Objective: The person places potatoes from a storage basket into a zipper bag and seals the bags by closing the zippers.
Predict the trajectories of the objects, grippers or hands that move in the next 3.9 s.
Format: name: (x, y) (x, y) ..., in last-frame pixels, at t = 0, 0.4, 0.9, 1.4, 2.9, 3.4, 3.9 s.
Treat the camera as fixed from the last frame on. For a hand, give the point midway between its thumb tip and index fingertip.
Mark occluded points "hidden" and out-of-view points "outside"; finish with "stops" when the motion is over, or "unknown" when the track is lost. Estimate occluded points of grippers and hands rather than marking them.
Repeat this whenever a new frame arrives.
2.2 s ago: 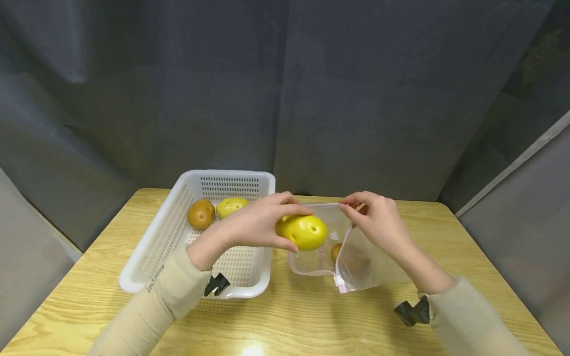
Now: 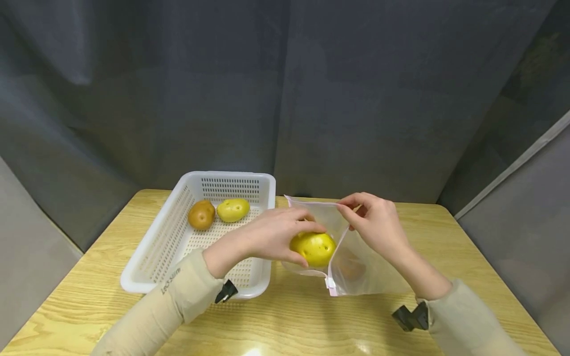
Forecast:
large yellow potato: (313, 248) (315, 255) (319, 260) (320, 262) (331, 266) stops
left hand: (324, 248) (325, 252) (328, 258) (327, 255) (321, 256) (313, 247) (302, 231)

